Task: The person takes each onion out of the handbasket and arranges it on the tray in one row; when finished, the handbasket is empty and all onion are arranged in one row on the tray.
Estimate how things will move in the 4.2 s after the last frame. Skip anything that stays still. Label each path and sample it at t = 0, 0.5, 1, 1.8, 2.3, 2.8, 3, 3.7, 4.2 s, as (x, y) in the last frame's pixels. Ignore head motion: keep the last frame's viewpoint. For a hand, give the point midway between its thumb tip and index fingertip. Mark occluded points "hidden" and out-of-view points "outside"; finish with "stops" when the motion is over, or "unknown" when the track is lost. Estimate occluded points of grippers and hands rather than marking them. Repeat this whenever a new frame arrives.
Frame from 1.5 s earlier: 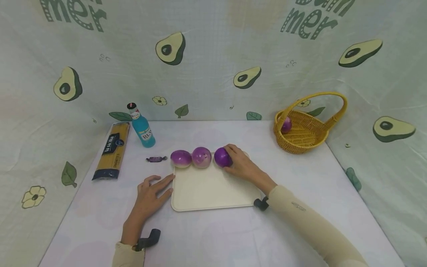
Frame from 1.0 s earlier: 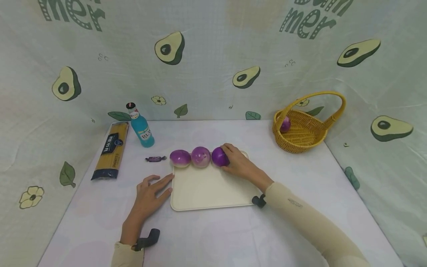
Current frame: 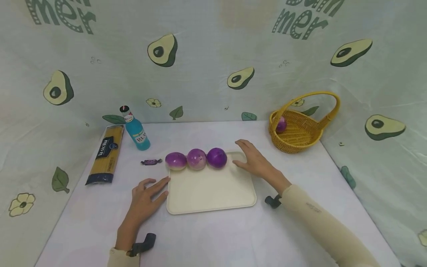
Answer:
right hand: (236, 152) (254, 146) (268, 143) (283, 137) (286, 133) (288, 130) (287, 130) (285, 127) (285, 126)

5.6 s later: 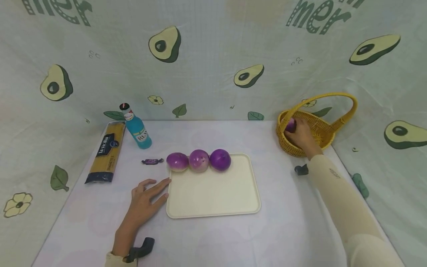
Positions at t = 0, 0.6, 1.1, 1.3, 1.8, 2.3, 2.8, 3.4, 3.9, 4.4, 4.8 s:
purple and white onion: (290, 125) (293, 127) (294, 130) (297, 131) (297, 132) (299, 133) (300, 133) (301, 134) (301, 134) (300, 136) (299, 138)
right hand: (294, 125) (298, 127) (300, 130) (302, 130) (304, 133) (306, 133) (306, 134) (306, 135) (307, 135) (307, 138) (305, 140)

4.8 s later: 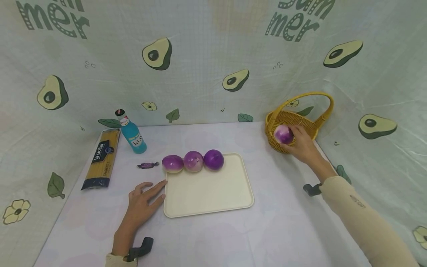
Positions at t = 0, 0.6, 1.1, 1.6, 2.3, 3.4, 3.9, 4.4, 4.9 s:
purple and white onion: (284, 135) (282, 136) (277, 139) (272, 141) (265, 145) (251, 151) (244, 154) (239, 156) (236, 157)
right hand: (289, 136) (288, 138) (283, 141) (278, 144) (268, 147) (255, 154) (248, 155) (243, 157) (240, 159)

